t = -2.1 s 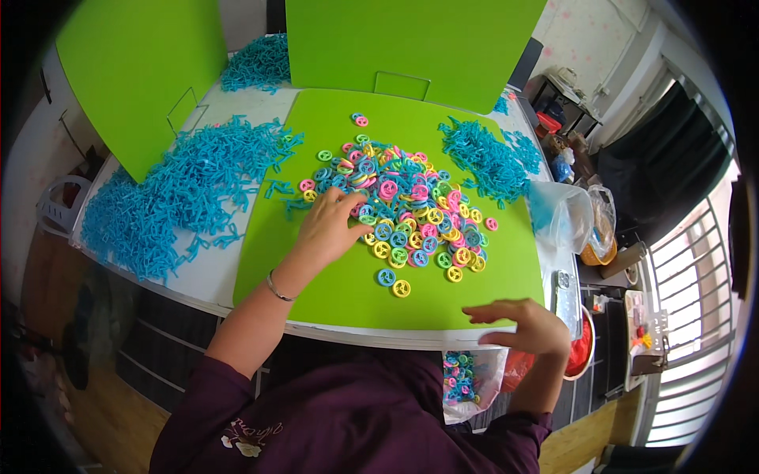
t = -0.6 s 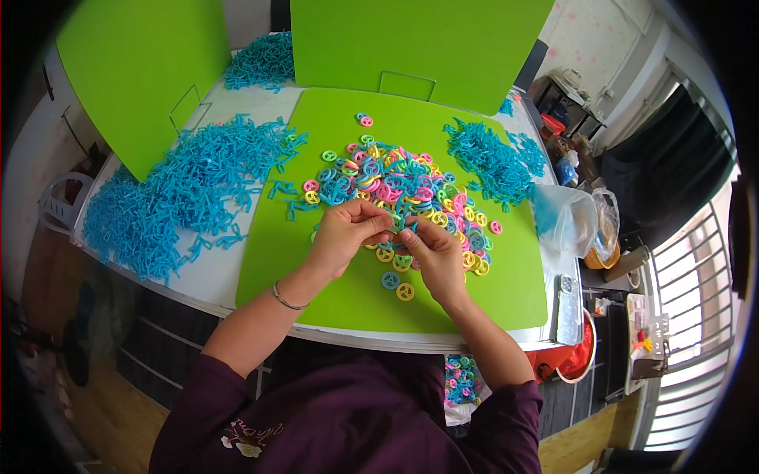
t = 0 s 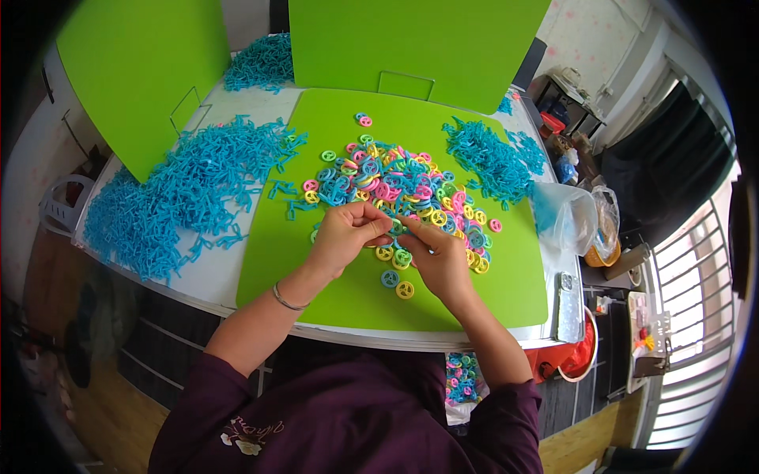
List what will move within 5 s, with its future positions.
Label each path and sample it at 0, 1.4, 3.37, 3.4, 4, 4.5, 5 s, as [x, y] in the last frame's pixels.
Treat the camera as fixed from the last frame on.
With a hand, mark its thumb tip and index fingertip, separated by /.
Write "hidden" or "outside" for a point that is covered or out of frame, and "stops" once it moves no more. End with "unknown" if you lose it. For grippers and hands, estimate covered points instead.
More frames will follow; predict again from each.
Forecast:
teal toy bike frame with green wheels: [400, 230] [424, 245] [409, 243] [409, 243] [484, 372] hidden hidden
bunch of small teal plastic forks: [289, 198] [289, 198] [289, 198] [289, 198] [328, 219] [350, 247] [350, 247]
left hand: [386, 222]/[386, 221] [400, 236]/[404, 235] [395, 228]/[406, 215] [394, 226]/[404, 214] [327, 220]/[319, 194] [362, 216]/[362, 199] [345, 187]/[343, 177]
right hand: [404, 239]/[403, 217] [428, 225]/[419, 228] [411, 242]/[414, 231] [410, 243]/[413, 229] [505, 368]/[492, 352] [402, 248]/[398, 232] [373, 224]/[376, 206]

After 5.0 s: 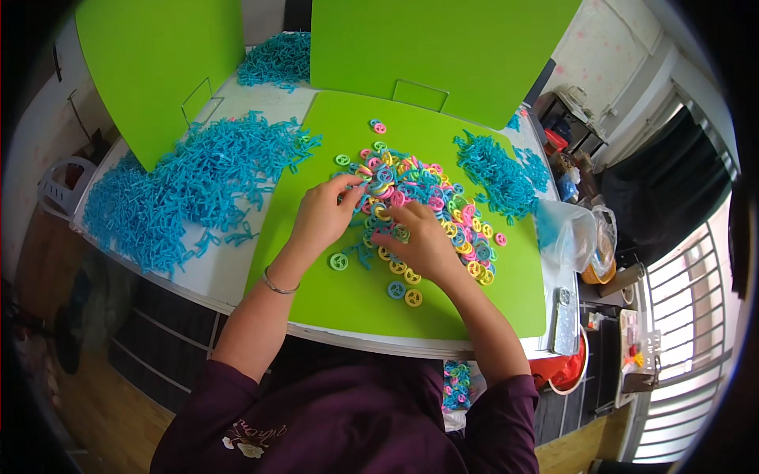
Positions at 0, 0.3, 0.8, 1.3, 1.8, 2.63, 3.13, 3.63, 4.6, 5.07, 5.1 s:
teal toy bike frame: hidden hidden [435, 234] [429, 232] [424, 232] [417, 235] [417, 234] [444, 228] [439, 229] [439, 239] [442, 237]
blue plastic wheel: hidden hidden hidden hidden hidden hidden hidden hidden [408, 228] [420, 239] [424, 237]
left hand: [360, 193]/[359, 183] [370, 199]/[369, 192] [395, 260]/[401, 236] [397, 233]/[396, 216] [411, 251]/[416, 230] [397, 237]/[399, 226] [413, 251]/[406, 245] [399, 235]/[396, 214] [403, 224]/[406, 222] [415, 241]/[426, 238] [417, 244]/[427, 240]
right hand: [386, 231]/[390, 213] [408, 230]/[411, 222] [444, 229]/[439, 225] [435, 235]/[434, 225] [431, 236]/[424, 232] [422, 247]/[422, 243] [424, 239]/[419, 232] [442, 228]/[432, 227] [427, 239]/[426, 227] [426, 248]/[422, 234] [429, 245]/[424, 233]

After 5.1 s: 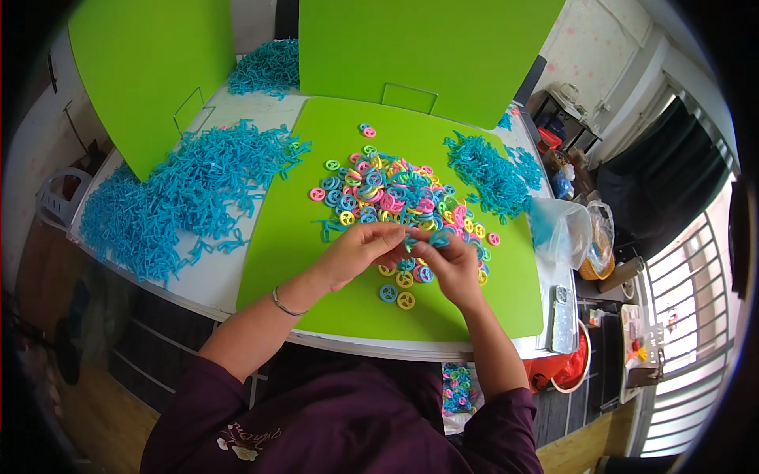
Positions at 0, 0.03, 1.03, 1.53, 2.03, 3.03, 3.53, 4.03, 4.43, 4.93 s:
teal toy bike frame: [429, 241] [432, 238] [422, 240] [432, 244] [442, 237] [459, 220] [428, 235] [410, 251] [413, 250] [463, 304]
blue plastic wheel: [388, 293] [388, 293] [388, 293] [388, 293] [388, 293] [387, 293] [400, 240] [404, 242] [410, 245] [457, 301]
left hand: [404, 243]/[415, 239] [406, 246]/[417, 241] [397, 239]/[399, 242] [401, 248]/[409, 235] [389, 230]/[397, 214] [387, 285]/[389, 274] [394, 245]/[397, 237] [394, 238]/[399, 234] [397, 243]/[401, 238] [342, 260]/[332, 236]
right hand: [415, 250]/[411, 236] [419, 247]/[414, 235] [415, 248]/[419, 236] [416, 254]/[417, 232] [427, 244]/[418, 229] [459, 224]/[448, 214] [429, 241]/[421, 229] [400, 260]/[405, 234] [406, 259]/[409, 232] [465, 319]/[467, 300]

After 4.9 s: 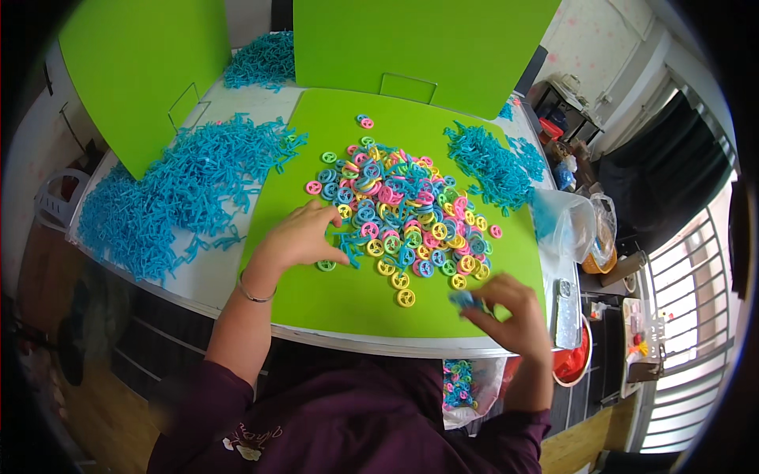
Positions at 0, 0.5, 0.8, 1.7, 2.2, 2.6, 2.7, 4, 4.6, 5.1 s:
teal toy bike frame: hidden hidden hidden [407, 223] [403, 230] [405, 228] [403, 228] [400, 231] [437, 210] [420, 218]
pink plastic wheel: hidden hidden hidden [392, 220] [393, 224] [395, 218] [394, 219] [391, 206] [440, 239] [416, 250]
pink plastic wheel: hidden hidden hidden hidden hidden hidden hidden hidden [389, 237] [383, 214]
left hand: [343, 254]/[332, 230] [356, 241]/[352, 228] [359, 240]/[356, 222] [388, 217]/[392, 216] [389, 220]/[391, 219] [385, 211]/[391, 210] [386, 212]/[392, 211] [377, 203]/[385, 199] [388, 240]/[391, 230] [381, 218]/[381, 210]
right hand: [468, 316]/[470, 296] [459, 325]/[452, 306] [380, 246]/[378, 230] [403, 231]/[401, 224] [398, 241]/[401, 227] [399, 234]/[393, 236] [401, 232]/[393, 237] [410, 245]/[410, 209] [437, 220]/[429, 208] [419, 219]/[409, 219]

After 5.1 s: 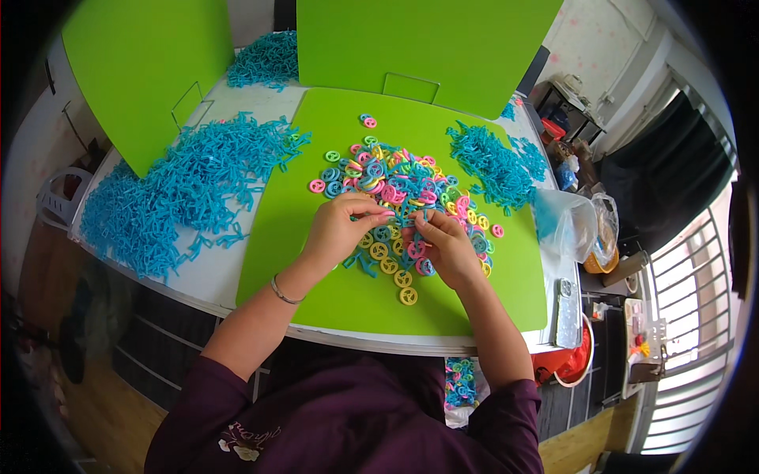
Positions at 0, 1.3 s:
teal toy bike frame: [422, 217] [414, 244]
pink plastic wheel: [385, 213] [408, 225]
left hand: [383, 217]/[383, 209] [393, 225]/[404, 215]

